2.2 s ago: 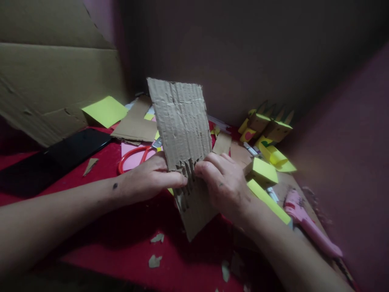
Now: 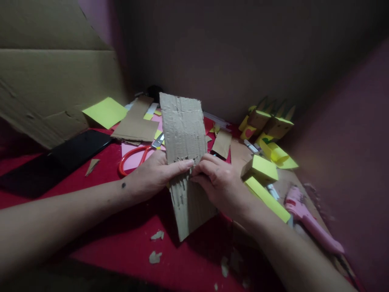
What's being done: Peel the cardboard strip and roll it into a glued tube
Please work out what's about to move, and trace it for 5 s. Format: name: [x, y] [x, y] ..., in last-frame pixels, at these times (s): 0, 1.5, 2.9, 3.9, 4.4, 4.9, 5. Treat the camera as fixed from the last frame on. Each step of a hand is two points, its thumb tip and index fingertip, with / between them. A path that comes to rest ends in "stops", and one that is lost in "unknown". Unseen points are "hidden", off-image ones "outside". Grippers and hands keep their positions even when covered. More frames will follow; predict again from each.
partly peeled corrugated cardboard strip: [186, 157] [175, 142] [182, 149] [185, 156] [177, 145] [180, 146] [181, 147]
left hand: [197, 162]/[201, 158] [186, 145]/[188, 145] [192, 155]/[196, 155] [192, 159]/[196, 161] [187, 148]/[192, 147] [189, 154]/[194, 155] [189, 155]/[195, 155]
right hand: [194, 173]/[195, 182] [191, 180]/[190, 189] [194, 177]/[190, 183] [197, 181]/[189, 191] [196, 183]/[195, 187] [190, 182]/[183, 180] [189, 181]/[183, 184]

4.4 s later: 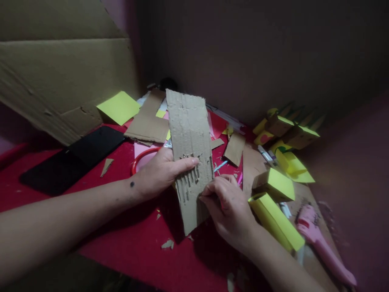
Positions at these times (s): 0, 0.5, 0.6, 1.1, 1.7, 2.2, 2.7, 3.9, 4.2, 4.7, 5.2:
partly peeled corrugated cardboard strip: [191, 154] [194, 155] [194, 157] [195, 160] [193, 152] [194, 152] [195, 157] [194, 148] [194, 150] [188, 142] [193, 147]
left hand: [201, 159]/[206, 157] [203, 165]/[207, 165] [203, 166]/[208, 166] [203, 169]/[208, 171] [202, 162]/[206, 158] [204, 165]/[208, 163] [203, 168]/[208, 170] [201, 162]/[205, 157] [203, 163]/[205, 159] [199, 155]/[201, 153] [201, 158]/[204, 154]
right hand: [207, 196]/[207, 203] [201, 195]/[194, 193] [200, 194]/[195, 196] [203, 195]/[197, 204] [200, 198]/[196, 201] [197, 194]/[190, 199] [198, 195]/[195, 205] [198, 199]/[192, 201] [204, 199]/[197, 206] [207, 217]/[200, 225] [202, 211]/[194, 211]

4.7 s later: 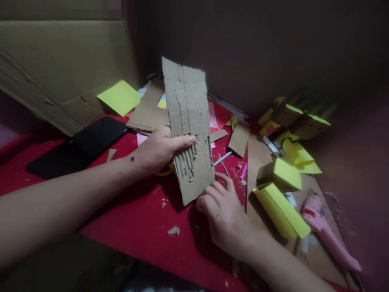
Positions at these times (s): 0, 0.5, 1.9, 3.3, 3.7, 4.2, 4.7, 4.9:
partly peeled corrugated cardboard strip: [190, 128] [195, 133] [193, 135] [197, 134] [199, 135] [199, 131] stops
left hand: [201, 142]/[203, 141] [203, 145]/[206, 141] [202, 145]/[205, 142] [207, 166]/[205, 176] [209, 168]/[205, 178] [209, 170]/[200, 185] [210, 173]/[198, 197] [211, 174]/[199, 196]
right hand: [209, 204]/[202, 211] [204, 197]/[196, 197] [198, 192]/[195, 196] [209, 183]/[206, 188] [203, 185]/[206, 190] [201, 185]/[205, 192] [203, 186]/[202, 194] [201, 188]/[203, 195]

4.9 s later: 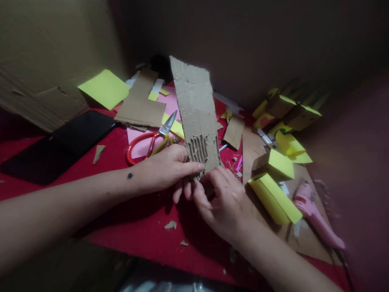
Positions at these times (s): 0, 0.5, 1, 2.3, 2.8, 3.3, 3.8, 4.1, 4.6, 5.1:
partly peeled corrugated cardboard strip: [197, 123] [198, 124] [197, 125] [201, 127] [201, 126] [200, 127] [199, 127] [201, 127] [205, 125] [206, 123]
left hand: [209, 169]/[198, 192] [211, 170]/[200, 195] [208, 172]/[197, 194] [198, 178]/[193, 185] [200, 180]/[195, 188] [202, 180]/[194, 188] [202, 180]/[196, 189] [204, 189]/[202, 188] [199, 193]/[197, 203] [198, 189]/[198, 196]
right hand: [199, 183]/[201, 189] [200, 182]/[200, 193] [199, 186]/[200, 192] [202, 191]/[200, 191] [205, 193]/[200, 193] [203, 193]/[201, 195] [205, 191]/[203, 197] [207, 190]/[207, 196] [207, 188]/[205, 194] [207, 185]/[208, 191]

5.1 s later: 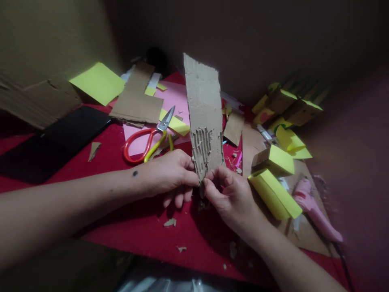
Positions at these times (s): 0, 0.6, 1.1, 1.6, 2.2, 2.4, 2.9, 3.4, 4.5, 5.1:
partly peeled corrugated cardboard strip: [205, 118] [214, 107] [198, 104] [212, 100] [205, 101] [207, 100] [206, 100] [195, 109] [194, 109] [192, 110]
left hand: [198, 186]/[197, 194] [195, 186]/[191, 195] [196, 191]/[193, 200] [195, 189]/[192, 196] [194, 190]/[192, 196] [194, 191]/[192, 196] [194, 190]/[192, 194] [197, 189]/[191, 196] [208, 176]/[191, 203] [201, 178]/[191, 198]
right hand: [207, 181]/[207, 188] [204, 183]/[202, 186] [205, 188]/[203, 199] [206, 183]/[204, 190] [205, 182]/[202, 188] [205, 183]/[201, 190] [208, 178]/[209, 187] [207, 179]/[203, 187] [212, 174]/[214, 183] [214, 171]/[217, 184]

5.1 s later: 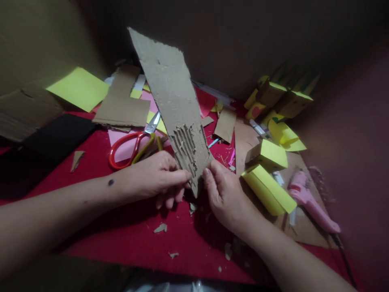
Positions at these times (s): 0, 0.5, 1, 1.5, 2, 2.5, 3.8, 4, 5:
partly peeled corrugated cardboard strip: [177, 109] [176, 114] [173, 115] [172, 116] [171, 114] [172, 106] [171, 106] [167, 104] [173, 101]
left hand: [193, 180]/[182, 202] [192, 179]/[183, 200] [190, 174]/[183, 196] [192, 173]/[186, 194] [191, 177]/[183, 194] [192, 178]/[182, 199] [194, 189]/[186, 199] [190, 192]/[185, 202] [184, 192]/[177, 207]
right hand: [205, 171]/[209, 185] [198, 183]/[192, 183] [202, 182]/[198, 190] [197, 184]/[195, 190] [196, 187]/[194, 189] [196, 186]/[195, 190] [197, 184]/[197, 194] [197, 185]/[195, 195] [197, 191]/[186, 195]

